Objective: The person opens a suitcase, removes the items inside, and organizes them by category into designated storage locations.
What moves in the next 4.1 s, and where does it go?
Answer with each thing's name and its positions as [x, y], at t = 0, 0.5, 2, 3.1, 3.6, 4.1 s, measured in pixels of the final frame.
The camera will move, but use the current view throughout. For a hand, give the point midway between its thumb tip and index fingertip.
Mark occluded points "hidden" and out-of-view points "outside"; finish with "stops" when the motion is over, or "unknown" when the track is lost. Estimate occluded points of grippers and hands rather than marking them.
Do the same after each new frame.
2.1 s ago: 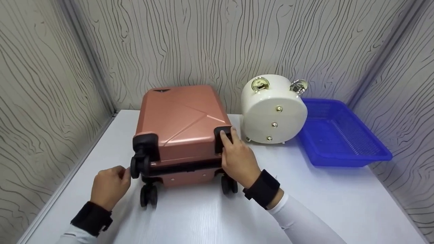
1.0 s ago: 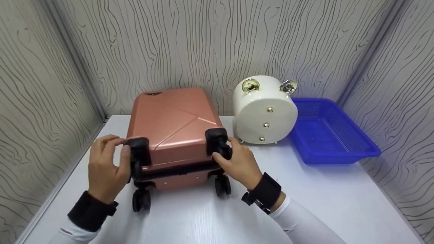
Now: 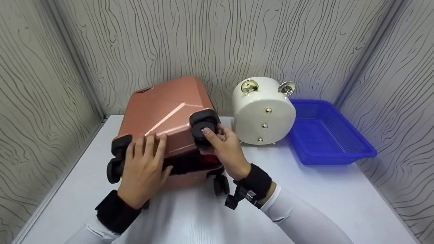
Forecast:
rose-gold hard-shell suitcase: [171, 132] [163, 128] [134, 137] [139, 145] [140, 147] [141, 149]
left hand: [173, 156] [162, 146] [75, 145] [79, 170] [81, 179] [127, 167]
right hand: [214, 132] [206, 127] [216, 179] [224, 177] stops

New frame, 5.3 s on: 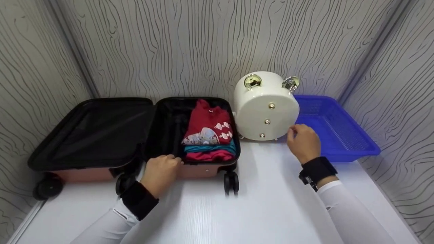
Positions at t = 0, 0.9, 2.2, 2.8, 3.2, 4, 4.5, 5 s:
blue plastic basket: [330, 129] [341, 145] [351, 175] [313, 186] [292, 183] [287, 177] stops
left hand: [183, 169] [184, 170] [183, 171] [184, 171] [183, 171] [198, 165] [222, 148] [206, 146]
right hand: [294, 136] [322, 168] [311, 163] [275, 179] [252, 171] [248, 161] [248, 153] [241, 146]

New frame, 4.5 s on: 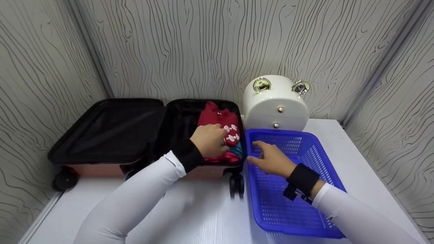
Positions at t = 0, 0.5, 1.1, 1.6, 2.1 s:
left hand: [228, 150] [213, 147] [208, 143] [210, 140] unknown
right hand: [255, 157] [247, 149] [236, 144] [237, 135] unknown

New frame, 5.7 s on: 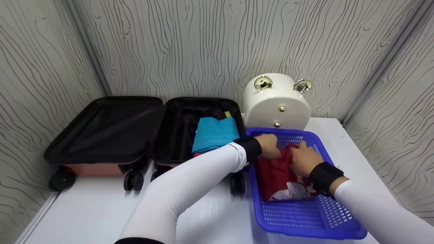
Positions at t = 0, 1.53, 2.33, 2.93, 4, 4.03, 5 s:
folded teal garment: [216, 134] [219, 135] [224, 131] [234, 119] [283, 133] [284, 136] [287, 168]

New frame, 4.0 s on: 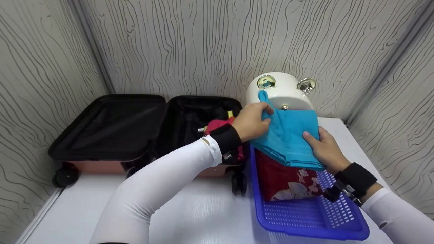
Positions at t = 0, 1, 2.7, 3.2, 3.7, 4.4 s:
folded teal garment: [287, 136] [289, 168] [280, 169] stops
left hand: [276, 122] [273, 175] [234, 146] [238, 149] unknown

